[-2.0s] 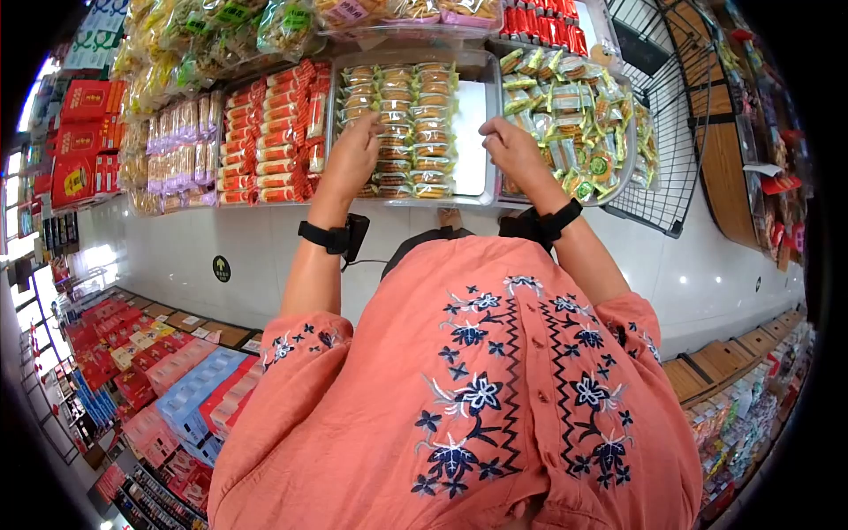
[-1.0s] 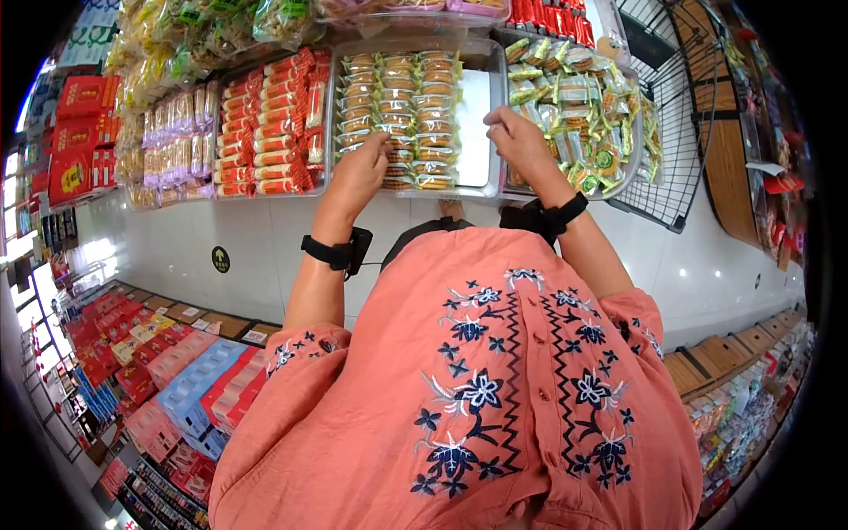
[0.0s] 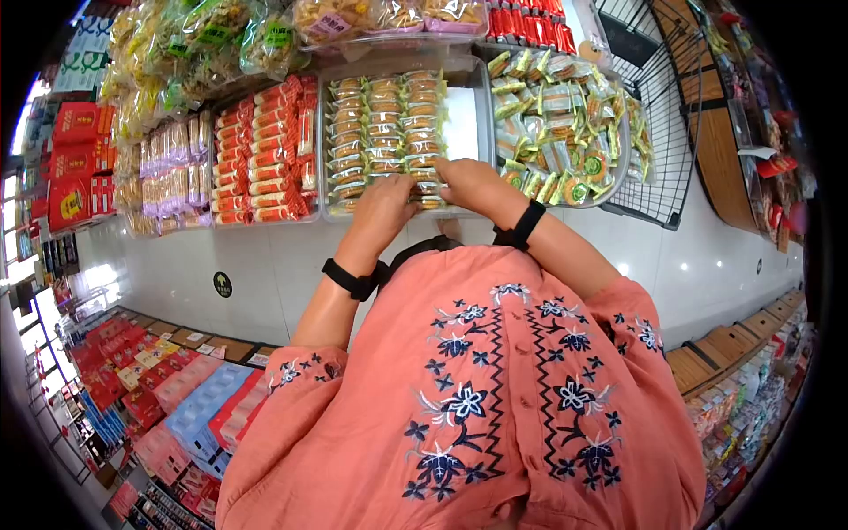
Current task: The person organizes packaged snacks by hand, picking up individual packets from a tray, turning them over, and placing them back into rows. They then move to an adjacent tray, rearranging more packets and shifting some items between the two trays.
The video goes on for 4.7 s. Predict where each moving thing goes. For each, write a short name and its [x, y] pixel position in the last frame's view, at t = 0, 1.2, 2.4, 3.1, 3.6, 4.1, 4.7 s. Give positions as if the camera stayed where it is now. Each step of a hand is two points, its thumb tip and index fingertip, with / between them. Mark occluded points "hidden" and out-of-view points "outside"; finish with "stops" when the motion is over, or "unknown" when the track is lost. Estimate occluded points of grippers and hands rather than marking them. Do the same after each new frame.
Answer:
green-edged wrapped round cake: hidden hidden [599, 110] [585, 117] [506, 138] [469, 182] [443, 193]
left hand: [418, 205]/[411, 190] [421, 202]/[416, 177] [425, 190]/[415, 173] [421, 192]/[415, 179] [422, 205]/[413, 204] stops
right hand: [445, 188]/[443, 174] [439, 175]/[440, 172] [596, 115]/[611, 102] [598, 111]/[588, 93] [525, 125]/[504, 120] [484, 166]/[466, 169] [454, 197]/[448, 184]

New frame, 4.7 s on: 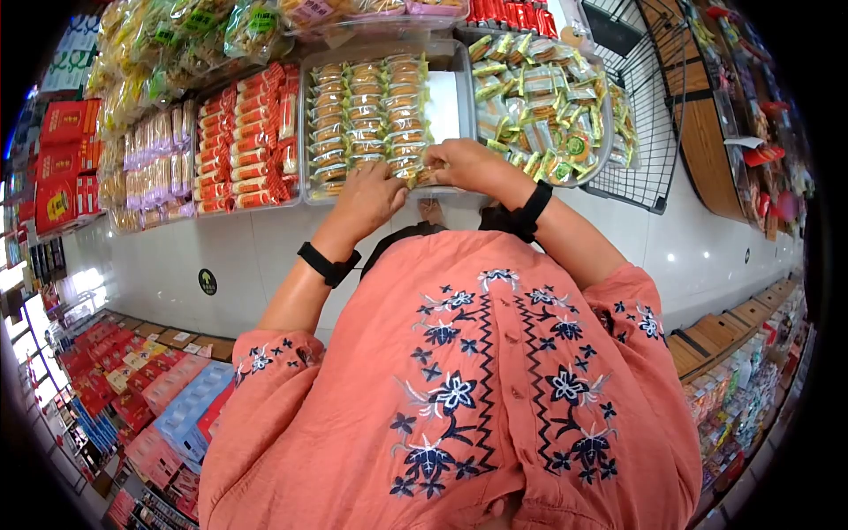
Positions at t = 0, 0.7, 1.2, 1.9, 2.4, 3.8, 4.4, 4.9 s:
left hand: [404, 192]/[400, 188] [399, 188]/[394, 185] [399, 181]/[397, 165] [399, 176]/[400, 159] [395, 178]/[399, 157] [401, 186]/[400, 165] [396, 185]/[396, 168] [396, 180]/[396, 164]
right hand: [436, 176]/[429, 164] [438, 179]/[430, 169] [439, 178]/[432, 170] [435, 183]/[432, 177] [426, 179]/[431, 177] [413, 186]/[422, 159] stops

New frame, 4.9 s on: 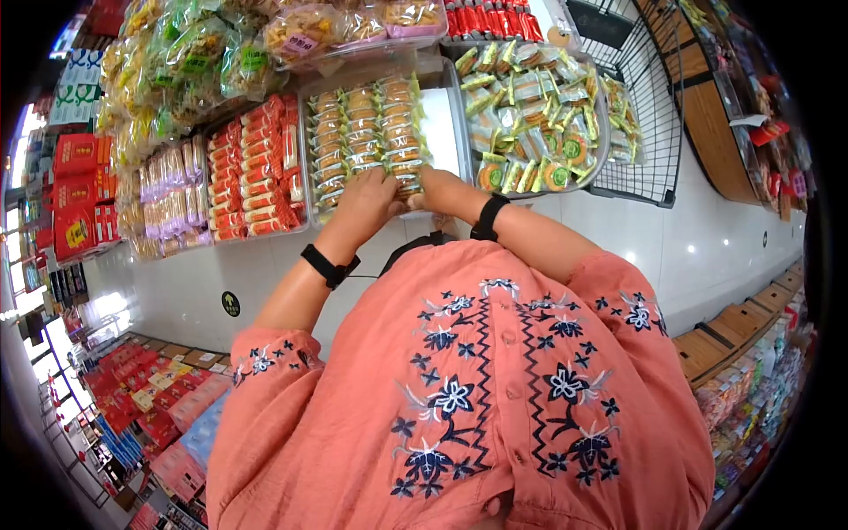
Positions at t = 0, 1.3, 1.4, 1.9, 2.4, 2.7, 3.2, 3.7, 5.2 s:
green-edged wrapped round cake: hidden hidden hidden hidden [531, 95] [532, 91] [535, 88] [461, 103] [434, 75]
left hand: [396, 202]/[394, 186] [401, 144]/[396, 123] [390, 137]/[384, 121] [379, 169]/[374, 157] [426, 158]/[422, 146] [443, 152]/[439, 140] [453, 142]/[448, 121] [464, 117]/[460, 95] [426, 81]/[421, 66]
right hand: [413, 204]/[423, 182] [423, 155]/[425, 134] [440, 148]/[436, 133] [513, 141]/[504, 137] [568, 110]/[565, 105] [541, 87]/[550, 91] [551, 84]/[545, 91] [499, 87]/[484, 99] [484, 97]/[476, 101]

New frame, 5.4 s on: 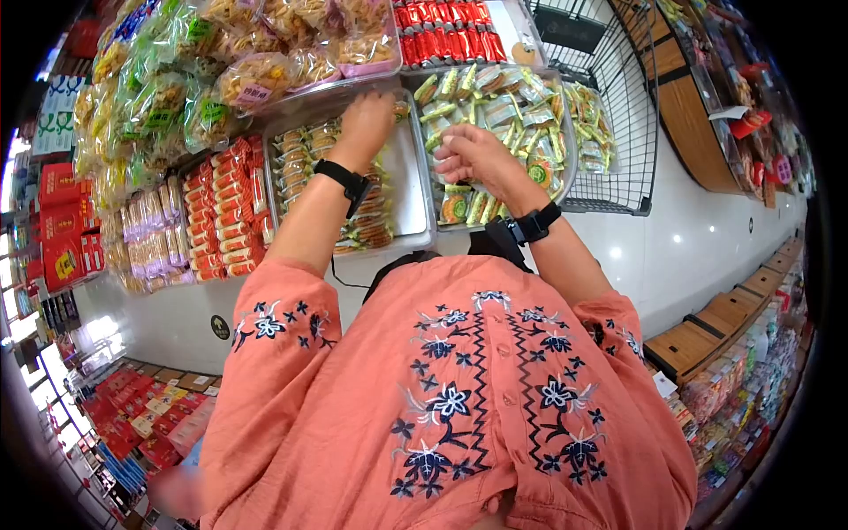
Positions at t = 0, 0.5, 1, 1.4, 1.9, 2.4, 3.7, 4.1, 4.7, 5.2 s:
green-edged wrapped round cake: hidden hidden hidden hidden hidden hidden [443, 88] [435, 92] [425, 114] [404, 125]
left hand: [389, 116]/[387, 102] [391, 116]/[391, 97] [385, 111]/[381, 92] [376, 109]/[367, 92] [368, 109]/[370, 99] [381, 112]/[384, 102] [376, 189]/[368, 172] [373, 192]/[367, 177] [403, 146]/[384, 117] [395, 133]/[402, 129]
right hand: [446, 136]/[441, 139] [445, 136]/[441, 137] [445, 138]/[439, 138] [444, 136]/[440, 139] [443, 138]/[437, 140] [443, 139]/[437, 142] [456, 91]/[452, 77] [450, 91]/[444, 86] [443, 92]/[440, 91] [424, 115]/[424, 121]

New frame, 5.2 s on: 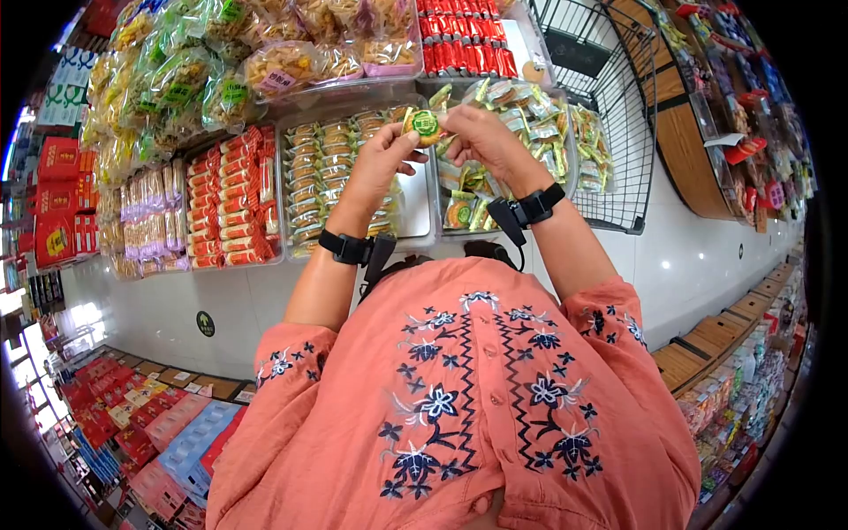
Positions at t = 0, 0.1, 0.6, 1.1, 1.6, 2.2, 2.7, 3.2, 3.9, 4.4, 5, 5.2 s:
green-edged wrapped round cake: [424, 125] [421, 126] [392, 116] [410, 116] [413, 121] stops
green-edged wrapped round cake: hidden hidden hidden hidden hidden [478, 94] [476, 93] [471, 96] [472, 96] [440, 121] [420, 126] [422, 130]
left hand: [414, 132]/[419, 130] [414, 134]/[418, 132] [385, 124]/[379, 115] [400, 123]/[400, 113] [402, 127]/[404, 114] [400, 123]/[405, 114] [403, 131]/[404, 113] [412, 153]/[401, 131] [426, 140]/[412, 124] [426, 132]/[433, 126] [402, 125]/[408, 117] [404, 123]/[412, 119]
right hand: [443, 117]/[441, 124] [437, 122]/[438, 128] [435, 146]/[434, 151] [443, 148]/[440, 150] [446, 147]/[442, 152] [481, 106]/[478, 96] [478, 102]/[474, 93] [479, 99]/[472, 86] [486, 93]/[483, 89] [470, 106]/[463, 107] [437, 128]/[431, 124] [442, 120]/[438, 119]

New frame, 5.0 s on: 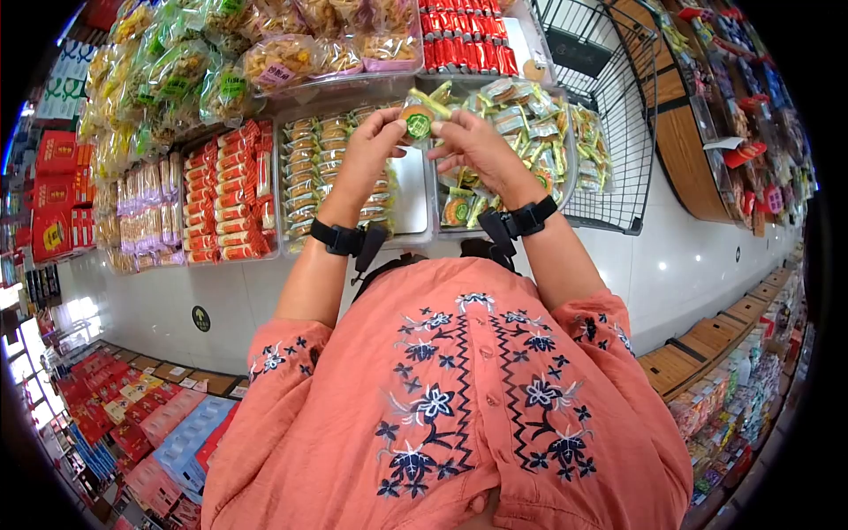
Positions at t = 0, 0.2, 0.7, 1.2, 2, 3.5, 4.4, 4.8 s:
green-edged wrapped round cake: [419, 122] [421, 125] [407, 142] [408, 126] [413, 127] hidden hidden [407, 127]
green-edged wrapped round cake: hidden hidden hidden [452, 112] [452, 112] [439, 115] [421, 138] [411, 150]
left hand: [402, 120]/[407, 112] [403, 119]/[411, 115] [406, 144]/[400, 129] [398, 132]/[393, 114] [402, 133]/[401, 118] [422, 119]/[413, 99] [411, 127]/[411, 117] [409, 158]/[397, 131]
right hand: [436, 124]/[431, 120] [441, 117]/[437, 116] [436, 139]/[432, 137] [444, 133]/[439, 133] [449, 134]/[445, 134] [473, 122]/[454, 112] [440, 123]/[436, 129] [423, 165]/[423, 155]

